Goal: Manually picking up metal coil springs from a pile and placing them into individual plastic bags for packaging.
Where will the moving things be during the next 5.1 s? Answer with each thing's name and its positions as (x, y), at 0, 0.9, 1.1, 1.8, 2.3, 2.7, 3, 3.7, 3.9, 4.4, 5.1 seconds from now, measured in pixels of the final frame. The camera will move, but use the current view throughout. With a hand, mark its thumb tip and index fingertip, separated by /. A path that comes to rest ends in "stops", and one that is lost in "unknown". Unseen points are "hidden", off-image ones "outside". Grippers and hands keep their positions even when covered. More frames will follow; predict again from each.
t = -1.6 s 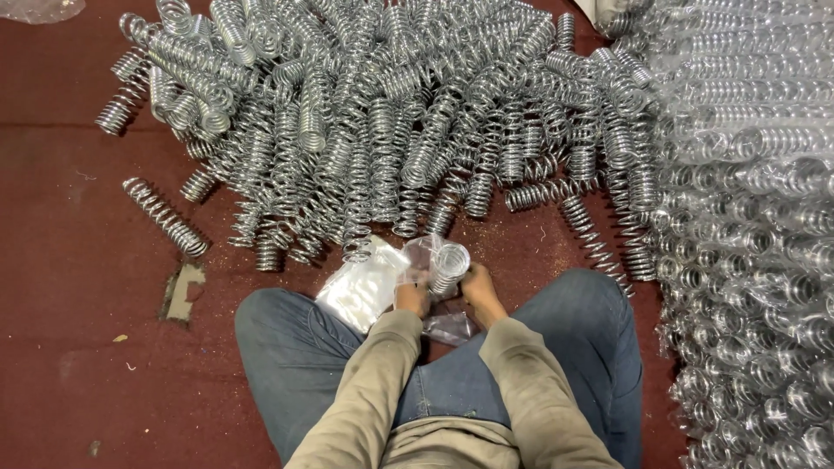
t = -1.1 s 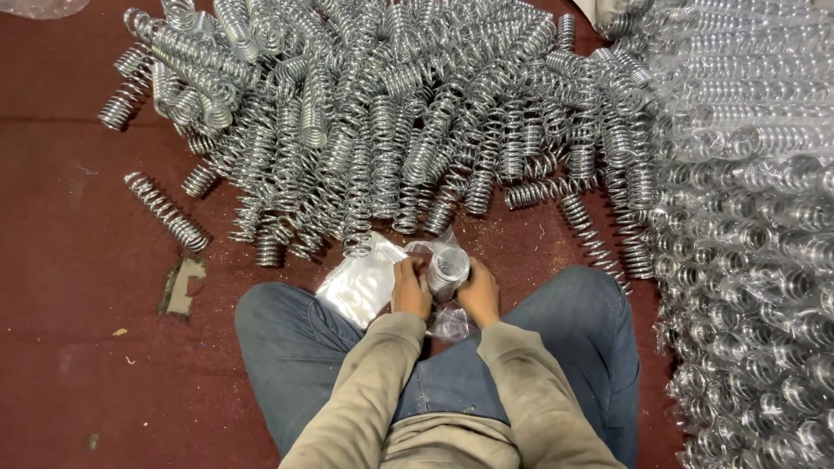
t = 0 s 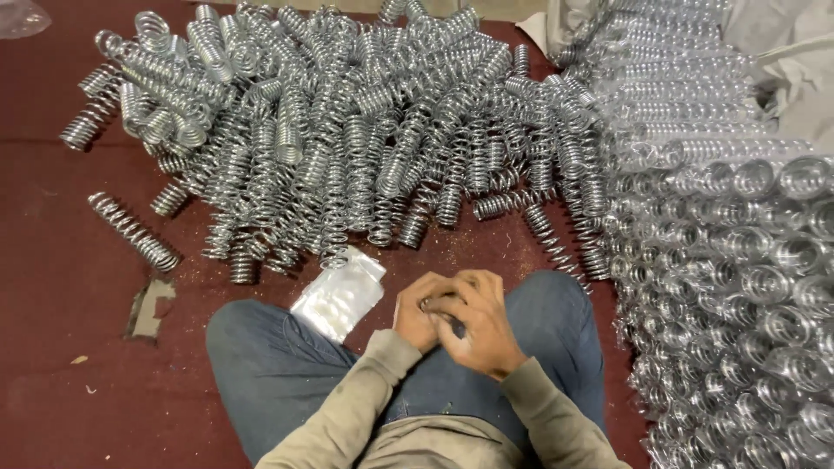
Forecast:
metal coil spring: (440, 307) (668, 145) hidden hidden hidden hidden hidden hidden hidden hidden hidden
clear plastic bag: (440, 307) (668, 145) hidden hidden hidden hidden hidden hidden hidden hidden hidden
metal coil spring: (553, 245) (553, 245) (553, 245) (538, 220) (467, 209) (425, 267) stops
clear plastic bag: (443, 289) (443, 289) (443, 289) (445, 306) (353, 247) (280, 244) (279, 257) (256, 244) (268, 291) hidden (364, 283)
left hand: (464, 311)/(459, 292) (387, 326)/(377, 309) (438, 342)/(439, 313) (452, 324)/(454, 316) (389, 286)/(369, 266) (376, 280)/(356, 260) (366, 281)/(348, 257) (346, 310)/(333, 296) (351, 301)/(387, 311) (396, 311)/(418, 335) (427, 242)/(433, 256)
right hand: (433, 315)/(428, 310) (652, 126)/(685, 131) (609, 154)/(616, 135) (498, 222)/(515, 195) (448, 219)/(476, 185) (411, 288)/(416, 255) (405, 279)/(414, 241) (460, 285)/(453, 287) (459, 280)/(445, 287) (430, 304)/(434, 316) (442, 244)/(437, 247)

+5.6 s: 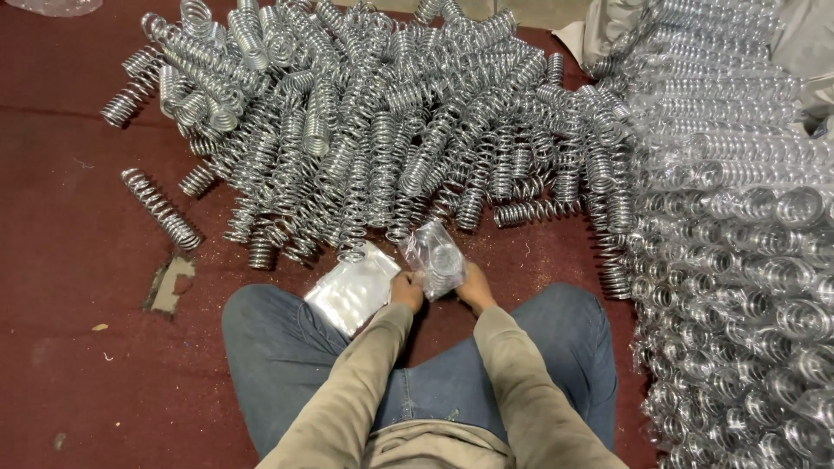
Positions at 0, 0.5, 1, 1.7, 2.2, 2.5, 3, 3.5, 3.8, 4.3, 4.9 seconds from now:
metal coil spring: (442, 267) (439, 275) (445, 303) (447, 305) (455, 310) (457, 310) (462, 309) (482, 282) (726, 71) hidden hidden
clear plastic bag: (434, 257) (442, 266) (459, 292) (452, 296) (459, 303) (459, 304) (464, 305) (481, 277) (724, 71) hidden hidden
left hand: (419, 271)/(419, 278) (438, 302)/(430, 263) (454, 334)/(427, 280) (470, 300)/(470, 291) (484, 301)/(474, 296) (485, 299)/(477, 300) (474, 312)/(477, 296) (430, 326)/(405, 287) (345, 306)/(329, 286) (347, 285)/(325, 262) (360, 240)/(355, 232)
right hand: (447, 269)/(446, 270) (452, 303)/(450, 278) (452, 300)/(440, 287) (447, 308)/(454, 299) (458, 304)/(464, 279) (459, 301)/(463, 279) (461, 304)/(465, 280) (531, 266)/(509, 255) (762, 106)/(762, 76) (672, 131)/(704, 130) (430, 311)/(424, 286)

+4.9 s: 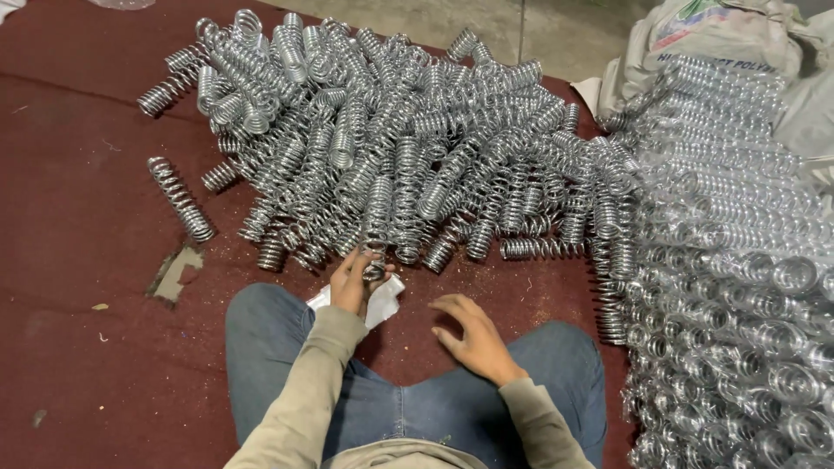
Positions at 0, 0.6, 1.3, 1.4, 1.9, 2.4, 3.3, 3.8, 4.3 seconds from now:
metal coil spring: (377, 237) (431, 308) (437, 319) stops
clear plastic bag: hidden (364, 297) (358, 254) (379, 286) (404, 378) (433, 393) (454, 346) (432, 303) (446, 308)
left hand: (373, 253)/(368, 245) (350, 284)/(332, 278) (332, 253)/(346, 240) (371, 269)/(379, 265) (399, 360)/(361, 382) (392, 349)/(412, 392) (435, 294)/(435, 304) (415, 311)/(416, 324) (426, 343)/(434, 305)
right hand: (434, 331)/(430, 305) (407, 321)/(415, 304) (407, 326)/(456, 270) (412, 320)/(462, 257) (451, 331)/(441, 317) (460, 334)/(460, 333) (465, 299)/(463, 301) (440, 316)/(441, 310) (453, 339)/(448, 328)

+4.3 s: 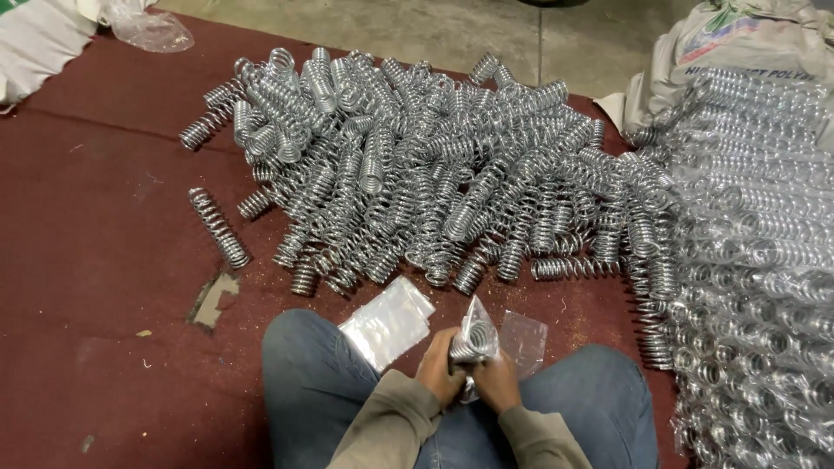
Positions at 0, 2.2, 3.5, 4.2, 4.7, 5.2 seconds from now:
metal coil spring: (473, 344) (557, 295) hidden hidden hidden hidden
clear plastic bag: (476, 334) (550, 295) hidden hidden hidden hidden
metal coil spring: (513, 248) (513, 248) (517, 237) (531, 263) (470, 318) (470, 314)
clear plastic bag: (519, 345) (519, 345) (519, 345) (519, 345) (493, 359) (456, 340)
left hand: (457, 372)/(464, 332) (385, 356)/(385, 341) (366, 353)/(357, 348) (388, 358)/(381, 350) (463, 388)/(454, 360) (458, 381)/(455, 360)
right hand: (484, 366)/(478, 354) (622, 321)/(586, 286) (499, 254)/(526, 254) (495, 298)/(506, 272) (445, 338)/(457, 311) (460, 372)/(475, 302)

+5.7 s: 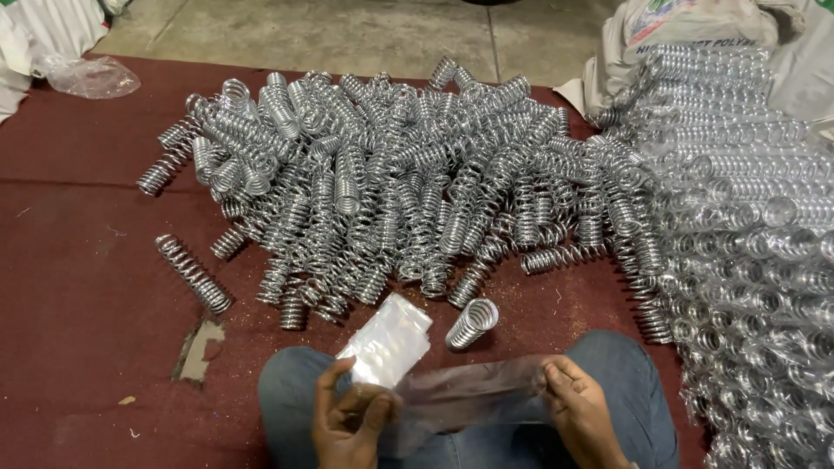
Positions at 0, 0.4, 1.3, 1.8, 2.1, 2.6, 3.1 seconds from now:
metal coil spring: (472, 324) (472, 324) (472, 324) (472, 324) (475, 326) (490, 340) (496, 377)
clear plastic bag: (467, 397) (472, 422) (499, 354) (474, 309) (477, 310) (492, 331) (501, 378)
left hand: (375, 397)/(354, 362) (510, 397)/(499, 392) (469, 295)/(469, 304) (446, 325)/(441, 333) (461, 354)/(459, 314) (499, 377)/(481, 338) (510, 358)/(510, 355)
right hand: (546, 370)/(536, 369) (505, 381)/(514, 381) (497, 302)/(490, 306) (480, 337)/(478, 311) (486, 348)/(478, 334) (488, 388)/(499, 342) (491, 379)/(496, 367)

